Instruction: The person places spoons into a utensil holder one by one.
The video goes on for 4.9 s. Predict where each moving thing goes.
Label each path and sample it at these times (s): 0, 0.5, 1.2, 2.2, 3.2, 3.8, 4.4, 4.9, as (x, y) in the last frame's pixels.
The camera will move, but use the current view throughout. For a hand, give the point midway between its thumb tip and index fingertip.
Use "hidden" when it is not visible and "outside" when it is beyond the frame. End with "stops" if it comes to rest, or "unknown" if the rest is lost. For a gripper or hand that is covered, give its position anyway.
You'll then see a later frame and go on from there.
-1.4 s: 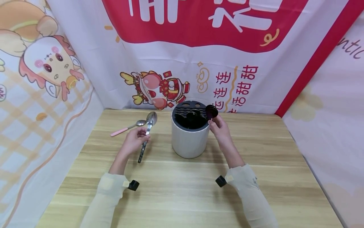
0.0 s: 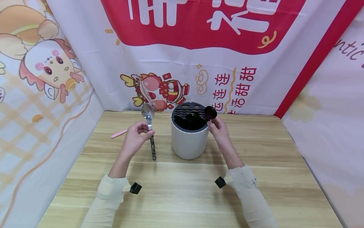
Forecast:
steel spoon with black patterned handle: (151, 132) (151, 129) (153, 122) (159, 114) (164, 105) (167, 104) (174, 110) (176, 116)
left hand: (150, 130) (151, 126) (152, 120) (158, 109) (163, 101) (167, 99) (174, 106) (175, 108)

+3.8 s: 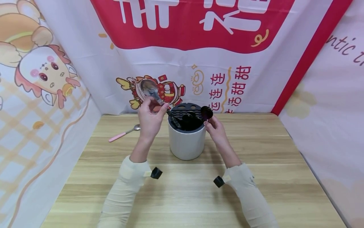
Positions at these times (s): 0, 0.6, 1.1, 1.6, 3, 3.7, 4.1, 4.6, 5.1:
steel spoon with black patterned handle: (163, 105) (170, 111) (172, 118) (174, 121) stops
left hand: (162, 101) (169, 107) (170, 109) (172, 114) (156, 125) (138, 128) (133, 129) (127, 129) (127, 133)

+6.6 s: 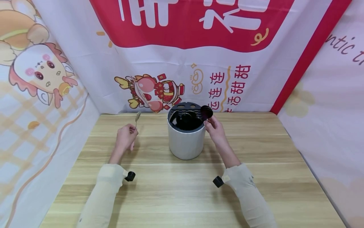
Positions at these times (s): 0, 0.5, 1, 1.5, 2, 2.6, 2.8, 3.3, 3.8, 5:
steel spoon with pink handle: (135, 130) (138, 131) (140, 130) (142, 128) (144, 125) (147, 123) (150, 123) (159, 123) (168, 124) (175, 115)
left hand: (134, 130) (138, 130) (140, 129) (141, 127) (144, 124) (148, 121) (150, 121) (158, 119) (164, 118) (169, 104)

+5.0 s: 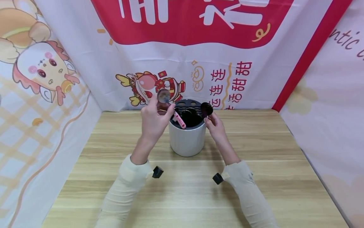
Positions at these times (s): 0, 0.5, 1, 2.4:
steel spoon with pink handle: (173, 111) (177, 111) (180, 117) (178, 116)
left hand: (168, 101) (174, 102) (179, 107) (183, 116)

